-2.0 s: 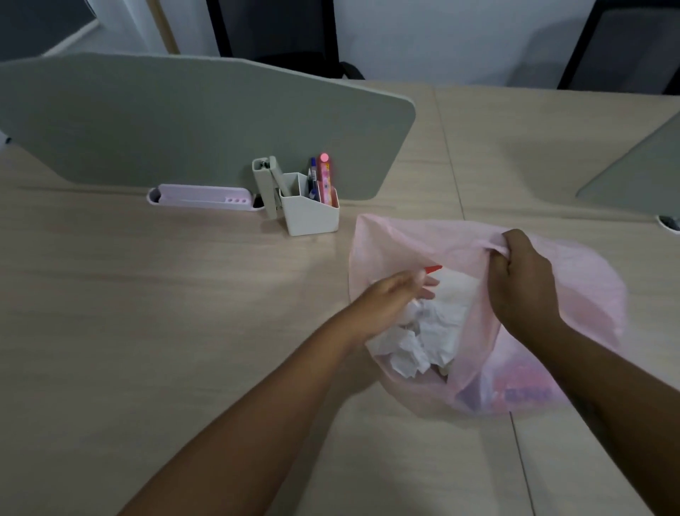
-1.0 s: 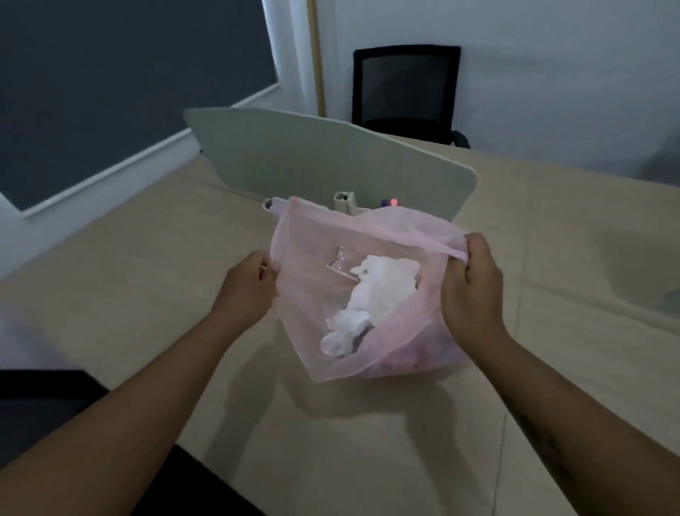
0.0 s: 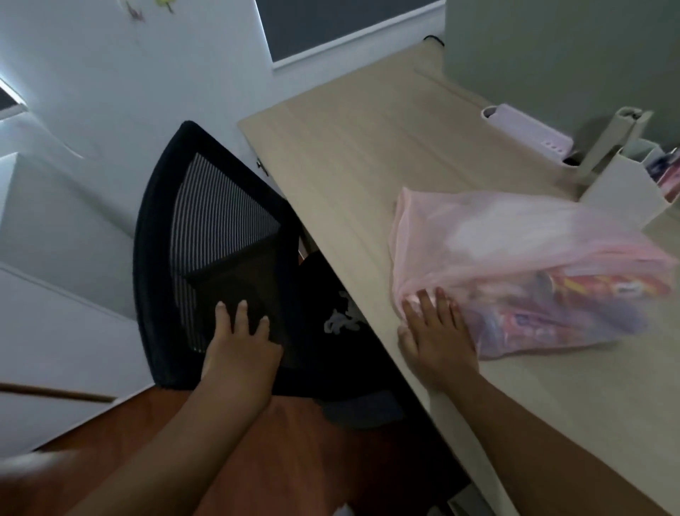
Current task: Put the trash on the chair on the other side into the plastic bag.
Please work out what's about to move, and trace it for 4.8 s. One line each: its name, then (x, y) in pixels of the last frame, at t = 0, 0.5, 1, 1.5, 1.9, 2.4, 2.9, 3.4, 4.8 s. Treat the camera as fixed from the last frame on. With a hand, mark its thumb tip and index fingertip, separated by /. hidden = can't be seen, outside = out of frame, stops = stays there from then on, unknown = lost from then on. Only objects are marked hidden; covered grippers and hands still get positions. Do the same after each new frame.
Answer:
pink plastic bag: (521, 271) (521, 271) (521, 271) (521, 271) (535, 269) (536, 267) (536, 272) (564, 257) (522, 248)
black mesh office chair: (228, 277) (182, 290) (193, 274) (193, 274) (193, 274) (193, 274) (193, 274) (177, 293) (267, 299)
crumpled white tissues: (343, 317) (343, 317) (343, 317) (310, 334) (319, 311) (435, 219) (469, 232) (459, 240) (459, 240)
left hand: (271, 380)/(282, 332) (205, 393)/(236, 347) (323, 351)/(298, 309) (306, 338)/(300, 330) (304, 315)/(302, 319) (422, 224)/(411, 216) (466, 252)/(461, 214) (95, 225)/(58, 195) (226, 300)/(187, 287)
right hand: (407, 333)/(409, 306) (380, 311)/(390, 283) (381, 309)/(393, 282) (381, 309)/(392, 282) (413, 297)/(411, 286) (565, 225)/(550, 216) (628, 204)/(607, 191) (576, 277)/(566, 278) (593, 254)/(572, 265)

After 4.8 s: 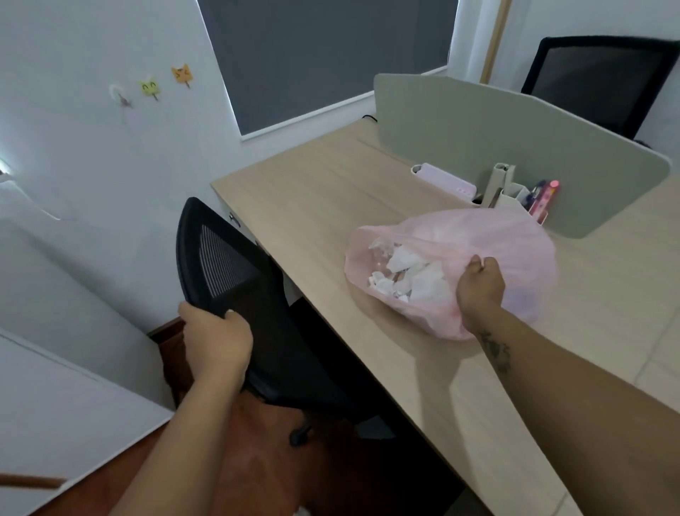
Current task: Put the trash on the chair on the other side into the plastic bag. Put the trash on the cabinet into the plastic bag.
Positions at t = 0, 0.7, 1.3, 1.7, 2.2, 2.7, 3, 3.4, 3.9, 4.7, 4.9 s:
pink plastic bag: (457, 271) (447, 261) (385, 154) (60, 18) outside outside outside outside outside outside outside
black mesh office chair: (255, 314) (243, 263) (243, 263) (243, 263) hidden hidden hidden hidden hidden hidden hidden
left hand: (226, 310)/(193, 304) (378, 251)/(355, 222) (274, 69)/(284, 72) outside unknown
right hand: (481, 256)/(473, 267) (482, 275)/(477, 284) (482, 101)/(477, 112) outside outside outside outside outside outside outside outside

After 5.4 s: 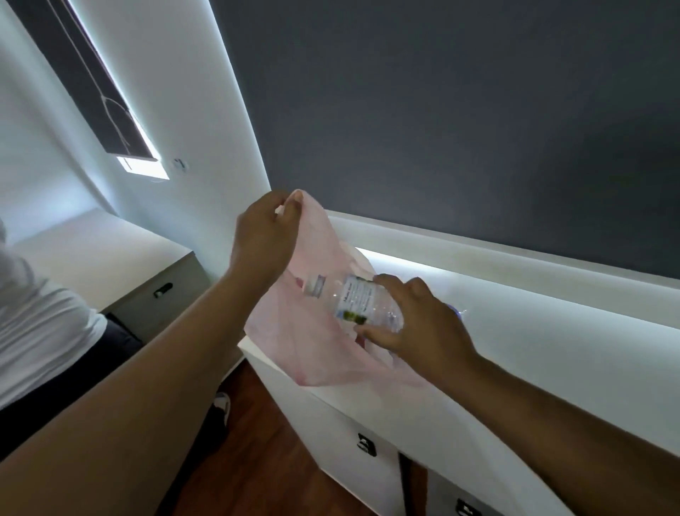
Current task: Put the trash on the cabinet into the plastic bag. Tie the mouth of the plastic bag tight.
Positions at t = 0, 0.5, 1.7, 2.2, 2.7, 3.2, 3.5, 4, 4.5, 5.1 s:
pink plastic bag: (313, 314) (318, 302) (304, 291) (371, 292) (511, 268) (478, 303) (480, 288) (520, 296) (504, 265) (488, 259)
clear bottle with white cap: (358, 301) (288, 271) hidden hidden hidden hidden hidden hidden hidden hidden
left hand: (294, 188)/(303, 199) (269, 187)/(275, 201) (241, 177)/(253, 192) (290, 252)/(308, 237) (400, 190)/(413, 189) (429, 227)/(433, 215) (420, 205)/(434, 206) (468, 196)/(474, 212) (397, 172)/(415, 180) (429, 164)/(451, 174)
right hand: (355, 329)/(376, 278) (379, 258)/(383, 260) (348, 285)/(362, 248) (519, 261)/(502, 265) outside (539, 320)/(585, 253) (543, 321)/(542, 297) (668, 210)/(631, 220) outside (679, 186)/(636, 203)

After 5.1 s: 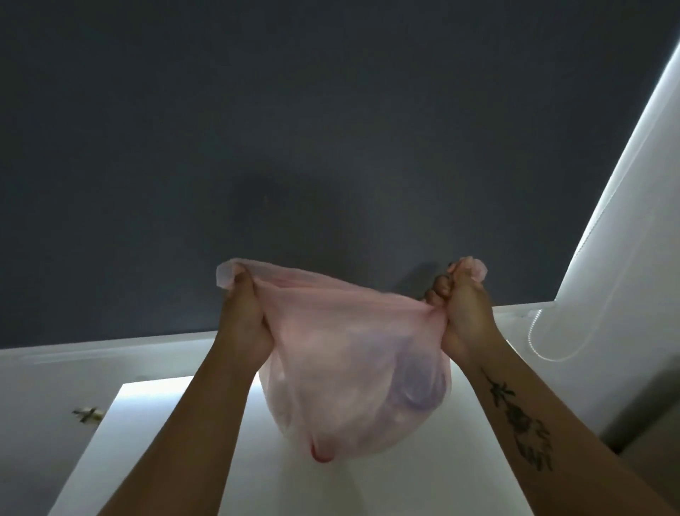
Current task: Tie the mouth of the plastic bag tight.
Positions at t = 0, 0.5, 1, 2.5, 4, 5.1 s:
pink plastic bag: (351, 362) (393, 367) (378, 377) (365, 380) (365, 369) (354, 357)
left hand: (245, 263)/(273, 268) (291, 264)/(322, 271) (300, 275)/(320, 278) (351, 286)/(333, 257) (328, 256)/(334, 268) (313, 267)/(334, 283)
right hand: (464, 256)/(448, 276) (465, 252)/(460, 277) (453, 256)/(433, 277) (363, 258)/(356, 262) (346, 308)/(339, 315) (369, 259)/(358, 270)

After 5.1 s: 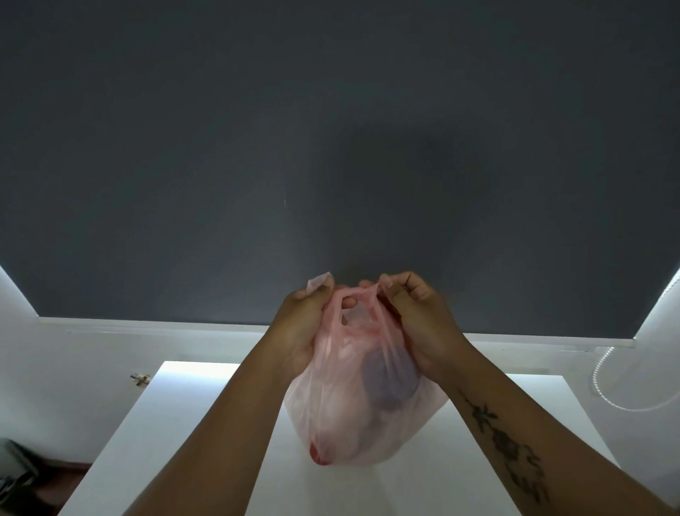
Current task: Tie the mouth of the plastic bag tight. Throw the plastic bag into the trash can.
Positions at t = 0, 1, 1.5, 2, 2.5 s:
pink plastic bag: (359, 381) (356, 423) (600, 491) outside outside
left hand: (328, 277)/(350, 296) (303, 336)/(324, 342) (553, 442)/(547, 453) outside outside
right hand: (384, 277)/(372, 287) (341, 359)/(347, 335) (605, 504)/(676, 478) outside outside

